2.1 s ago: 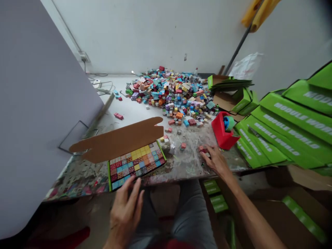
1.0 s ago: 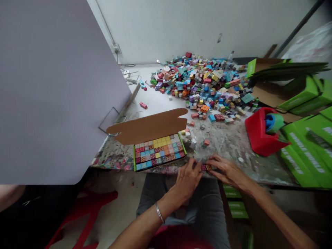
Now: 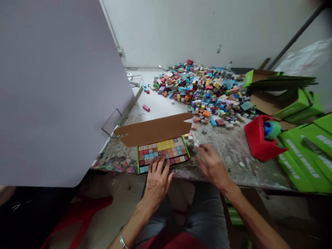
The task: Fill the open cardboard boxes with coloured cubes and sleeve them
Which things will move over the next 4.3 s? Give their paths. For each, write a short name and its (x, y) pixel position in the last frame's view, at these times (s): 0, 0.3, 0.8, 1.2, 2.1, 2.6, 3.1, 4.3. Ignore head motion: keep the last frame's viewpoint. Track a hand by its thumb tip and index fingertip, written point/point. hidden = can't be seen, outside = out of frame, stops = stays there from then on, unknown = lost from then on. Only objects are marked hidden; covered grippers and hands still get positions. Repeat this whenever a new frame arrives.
green Module World cardboard box: (162, 152) (162, 152) (162, 152) (162, 152) (163, 153) (177, 160) stops
short row of red patterned cubes: (179, 160) (179, 160) (179, 160) (179, 160) (179, 160) (189, 170) stops
pink cube: (208, 149) (207, 150) (206, 153) (185, 155) (186, 157) (201, 171) stops
left hand: (171, 172)/(171, 161) (176, 173)/(176, 158) (185, 173)/(185, 159) (183, 172)/(185, 158) (153, 170)/(134, 153) (160, 177)/(153, 158) (162, 175)/(155, 143) (158, 158)/(153, 145)
right hand: (197, 157)/(194, 148) (211, 151)/(207, 152) (207, 158)/(203, 151) (189, 158)/(185, 156) (189, 164)/(188, 145) (204, 178)/(200, 161) (203, 180)/(197, 152) (202, 161)/(204, 148)

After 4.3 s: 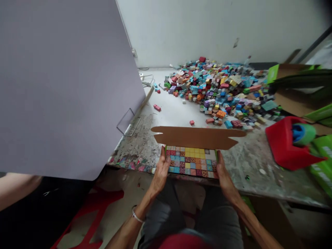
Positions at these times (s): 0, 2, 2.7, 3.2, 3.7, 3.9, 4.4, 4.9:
green Module World cardboard box: (191, 160) (193, 163) (194, 165) (195, 162) (195, 166) (193, 166) (195, 164) (196, 167)
left hand: (170, 159)/(165, 146) (165, 146)/(166, 151) (163, 156)/(164, 163) (165, 173)/(166, 172) (161, 178)/(174, 165) (164, 182)/(172, 166) (161, 180)/(166, 170) (165, 156)/(164, 163)
right hand: (217, 165)/(218, 151) (227, 148)/(230, 154) (228, 163)/(232, 168) (225, 182)/(226, 174) (244, 187)/(224, 169) (235, 192)/(222, 173) (239, 188)/(227, 175) (229, 157)/(231, 158)

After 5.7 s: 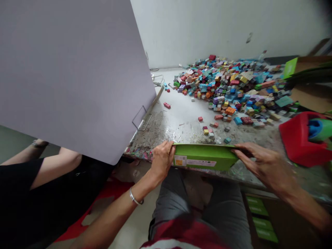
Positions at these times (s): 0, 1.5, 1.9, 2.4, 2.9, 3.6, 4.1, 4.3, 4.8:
green Module World cardboard box: (203, 156) (203, 160) (200, 163) (208, 144) (209, 142) (211, 141) (210, 142) (208, 143) (208, 140)
left hand: (173, 149)/(176, 147) (180, 165)/(182, 149) (178, 158)/(171, 144) (193, 153)/(196, 141) (193, 148)/(199, 136) (193, 147)/(199, 135) (194, 148)/(200, 139) stops
right hand: (237, 155)/(233, 150) (227, 169)/(232, 149) (235, 165)/(232, 151) (238, 141)/(230, 129) outside outside/(324, 160) (260, 153)/(257, 156) (217, 144)/(216, 150) (209, 150)/(217, 158)

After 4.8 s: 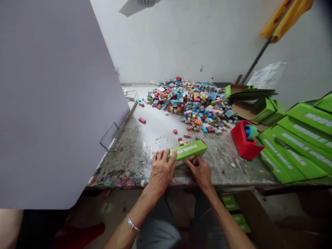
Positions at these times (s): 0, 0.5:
right hand: (187, 161)/(195, 168) (187, 150)/(206, 141)

